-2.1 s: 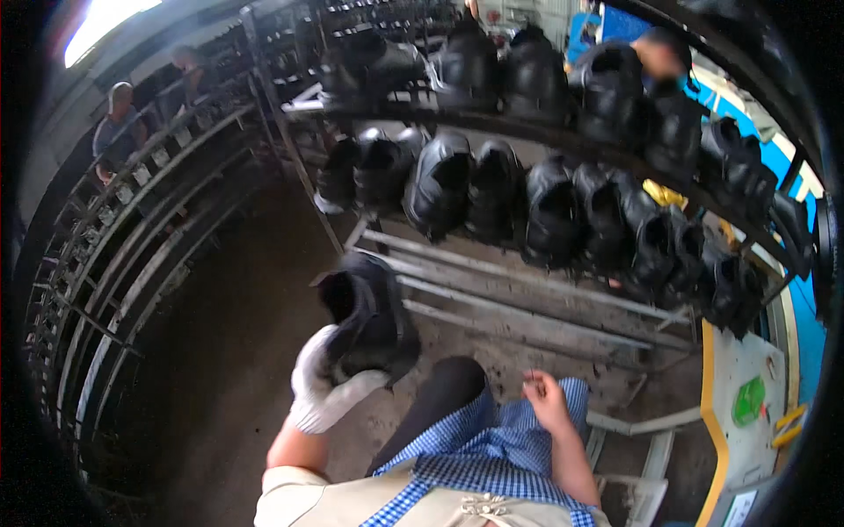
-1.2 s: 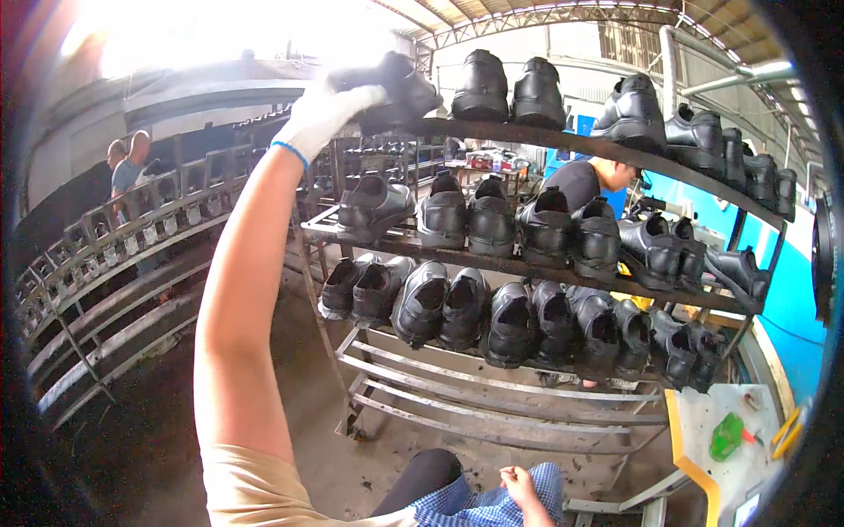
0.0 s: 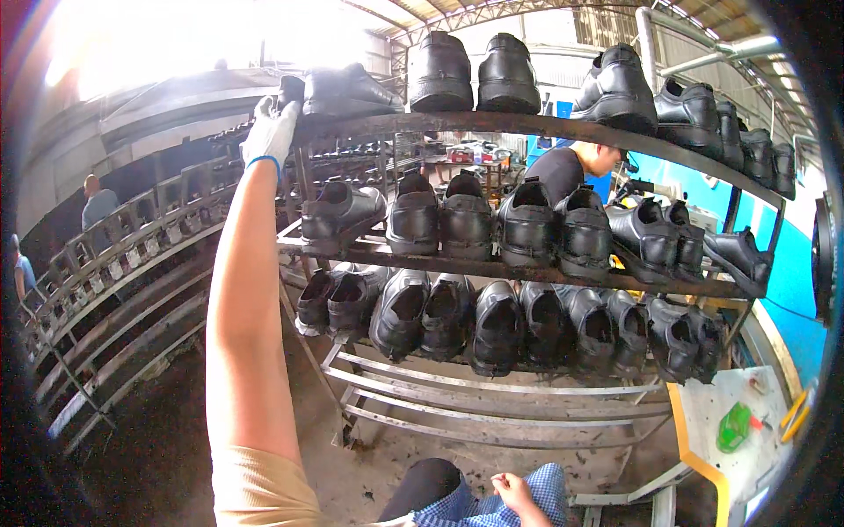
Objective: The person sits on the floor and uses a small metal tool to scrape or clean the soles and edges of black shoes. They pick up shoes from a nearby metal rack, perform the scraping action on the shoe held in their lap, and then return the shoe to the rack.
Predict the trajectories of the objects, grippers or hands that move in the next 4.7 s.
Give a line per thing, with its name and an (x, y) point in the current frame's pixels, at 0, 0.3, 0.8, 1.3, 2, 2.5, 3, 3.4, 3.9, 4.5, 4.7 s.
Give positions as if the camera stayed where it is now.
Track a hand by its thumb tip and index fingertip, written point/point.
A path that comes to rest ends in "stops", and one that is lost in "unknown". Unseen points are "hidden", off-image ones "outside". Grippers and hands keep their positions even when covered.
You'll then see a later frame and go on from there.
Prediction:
black leather shoe: (291, 92) (303, 96) (240, 203) (468, 441) (446, 486) (401, 461) (425, 494) (431, 498) (427, 495) (398, 459) (413, 470)
small metal scraping knife: hidden hidden (502, 470) (501, 467) (499, 459) (493, 470) (493, 475) (503, 475) (494, 471) (485, 502) (486, 501)
left hand: (293, 105)/(264, 98) (315, 115)/(273, 105) (205, 276)/(180, 261) (417, 494)/(404, 490) (452, 480)/(458, 443) (373, 429)/(378, 402) (432, 486)/(428, 452) (437, 490)/(433, 457) (431, 485)/(428, 452) (326, 420)/(356, 411) (345, 427)/(373, 422)
right hand: (494, 481)/(493, 480) (487, 485)/(486, 484) (492, 475)/(485, 477) (500, 421)/(508, 403) (492, 465)/(493, 448) (479, 480)/(480, 454) (483, 484)/(458, 469) (491, 487)/(466, 473) (484, 478)/(460, 462) (458, 520)/(472, 472) (458, 516)/(474, 464)

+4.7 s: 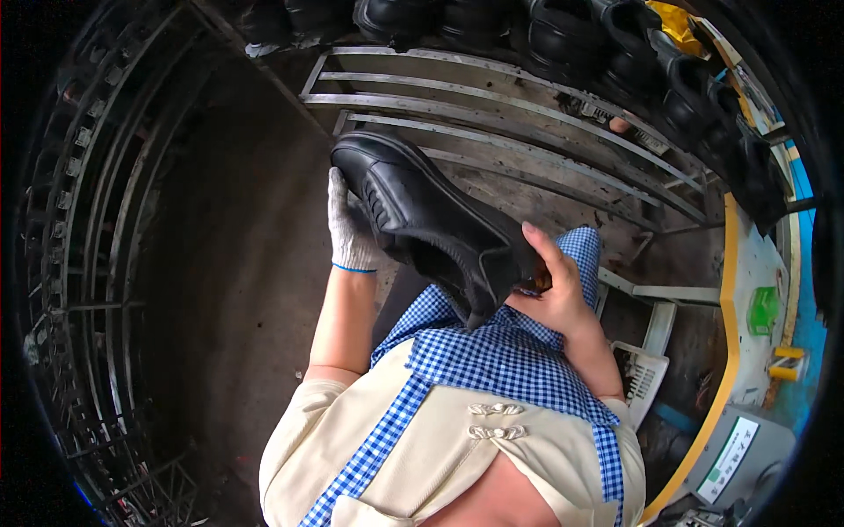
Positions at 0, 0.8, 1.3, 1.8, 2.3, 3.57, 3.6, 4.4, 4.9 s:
black leather shoe: (433, 221) (478, 211) (452, 226) (435, 220) (440, 222) (449, 194) (450, 194) (449, 204) (432, 199)
small metal scraping knife: (538, 282) (571, 194) (530, 243) (466, 260) (505, 267) (503, 208) (503, 209) (501, 216) (490, 218)
left hand: (331, 171)/(369, 154) (387, 219)/(402, 210) (457, 239)/(461, 209) (479, 258)/(482, 235) (476, 259)/(483, 233) (454, 217)/(461, 197) (456, 218)/(461, 198) (458, 225)/(463, 210) (463, 221)/(464, 205)
right hand: (496, 297)/(526, 220) (525, 236)/(546, 185) (482, 257)/(495, 205) (507, 240)/(506, 230) (507, 247)/(507, 237) (537, 249)/(512, 213) (538, 251)/(512, 211) (520, 248)/(511, 219) (503, 253)/(496, 215)

